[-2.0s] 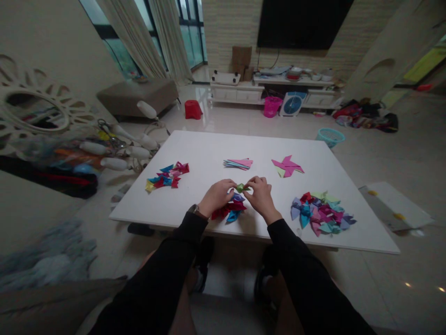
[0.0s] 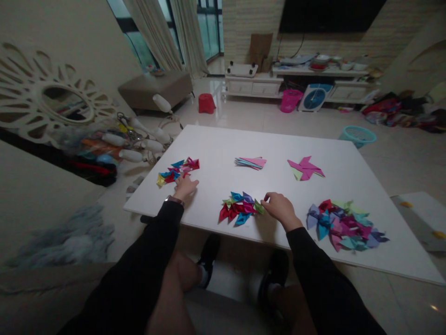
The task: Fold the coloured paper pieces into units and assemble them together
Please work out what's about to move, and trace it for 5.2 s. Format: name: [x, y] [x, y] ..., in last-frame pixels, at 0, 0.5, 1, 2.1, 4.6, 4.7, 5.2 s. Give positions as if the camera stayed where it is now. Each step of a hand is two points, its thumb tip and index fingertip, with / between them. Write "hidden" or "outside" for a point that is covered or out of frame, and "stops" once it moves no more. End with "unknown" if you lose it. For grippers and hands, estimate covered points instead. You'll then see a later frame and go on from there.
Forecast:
red folded paper unit: [185, 174] [215, 171] [250, 185] [253, 220] hidden hidden hidden
blue folded paper unit: [176, 176] [176, 176] [176, 176] [176, 176] [226, 191] [226, 193] [215, 202]
left hand: [198, 182]/[192, 177] [217, 177]/[215, 172] [248, 191]/[253, 187] [241, 184]/[245, 176] [229, 201]/[226, 202] [228, 201]/[225, 202] [217, 210]/[211, 214]
right hand: [262, 201]/[265, 202] [262, 196]/[263, 198] [255, 190]/[252, 187] [256, 221]/[255, 220] [244, 207]/[243, 206] stops

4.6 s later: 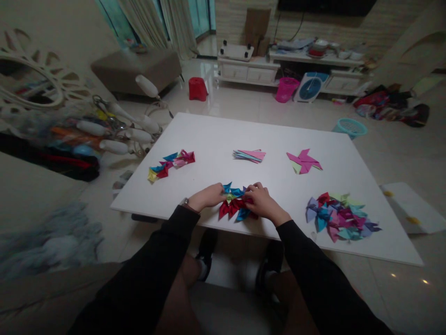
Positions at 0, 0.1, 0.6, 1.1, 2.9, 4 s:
blue folded paper unit: [227, 188] [227, 190] [215, 199] [225, 204] [222, 201] [222, 201]
red folded paper unit: [162, 173] [162, 173] [162, 173] [162, 173] [229, 164] hidden
left hand: [229, 197]/[226, 198] [228, 197]/[225, 198] [217, 207]/[210, 211] [222, 204]/[224, 206] [219, 169]/[222, 162] unknown
right hand: [245, 203]/[244, 202] [246, 202]/[244, 202] [248, 202]/[246, 201] [245, 204]/[244, 203] [264, 179]/[262, 179] [251, 187]/[250, 187]

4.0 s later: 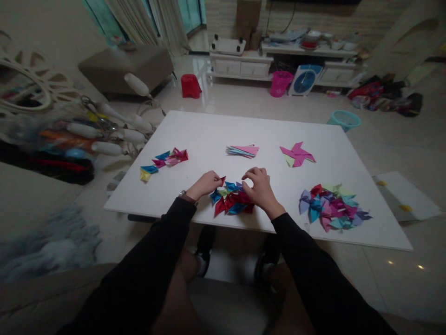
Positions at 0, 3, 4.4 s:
light pink folded paper unit: [171, 162] [181, 162] [246, 177]

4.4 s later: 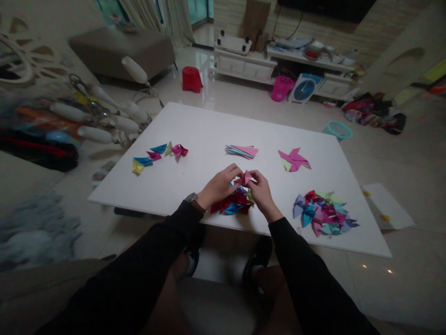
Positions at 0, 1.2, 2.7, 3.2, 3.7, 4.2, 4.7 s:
light pink folded paper unit: [246, 178] [227, 179] [225, 185] [225, 185] hidden hidden hidden
yellow folded paper unit: [137, 167] [137, 167] [132, 174] [203, 154] [240, 167] [251, 173] [248, 175]
left hand: [238, 182]/[242, 180] [224, 178]/[224, 180] [163, 171]/[152, 172] [213, 173]/[211, 166] [234, 186]/[244, 178] [242, 189]/[250, 185] [234, 179]/[242, 179]
right hand: [246, 180]/[245, 177] [252, 172]/[248, 173] [240, 179]/[237, 175] [239, 174]/[235, 170] [247, 173]/[245, 169] [254, 175]/[251, 171] [252, 176]/[250, 177]

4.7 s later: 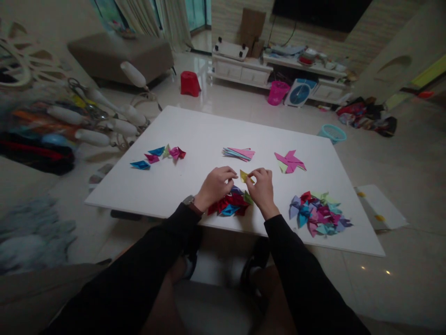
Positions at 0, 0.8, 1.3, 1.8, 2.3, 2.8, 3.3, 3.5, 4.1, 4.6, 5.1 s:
yellow folded paper unit: [245, 177] [235, 190] [231, 191] [231, 197] stops
blue folded paper unit: [141, 165] [141, 165] [141, 165] [141, 165] [141, 165] [198, 136] [245, 173] [245, 176] [242, 192] [244, 197] [244, 197]
left hand: [231, 181]/[238, 181] [220, 169]/[228, 169] [224, 170]/[232, 168] [194, 163]/[189, 155] [165, 166]/[159, 163] [202, 163]/[206, 152] [232, 184]/[241, 181] [232, 186]/[242, 183] [228, 180]/[239, 178] [237, 181]/[247, 170] [243, 196]/[258, 178]
right hand: [249, 178]/[246, 178] [238, 189]/[237, 191] [233, 189]/[233, 192] [232, 186]/[232, 188] [231, 184]/[232, 188] [238, 178]/[238, 177] [251, 176]/[250, 171] [248, 179]/[246, 177] [246, 193]/[246, 194] [244, 172]/[240, 171] [242, 170]/[242, 174]

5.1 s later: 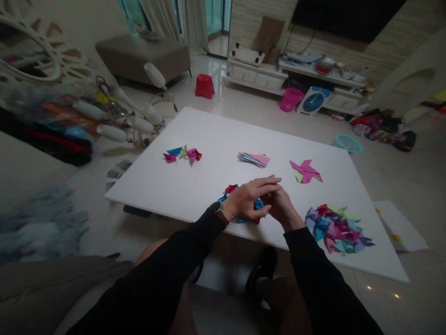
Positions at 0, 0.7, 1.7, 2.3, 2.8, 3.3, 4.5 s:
magenta folded paper unit: [192, 154] [192, 154] [192, 154] [192, 154] [192, 154] [194, 155] [257, 186]
left hand: [267, 206]/[285, 189] [266, 209]/[281, 199] [263, 209]/[281, 200] [263, 208]/[282, 199] [228, 169]/[229, 163] [204, 168]/[199, 160] [253, 184]/[252, 177]
right hand: [267, 179]/[265, 183] [258, 194]/[262, 191] [259, 198]/[263, 192] [262, 198]/[265, 192] [265, 184]/[273, 187] [273, 184]/[276, 186] [261, 183]/[261, 185]

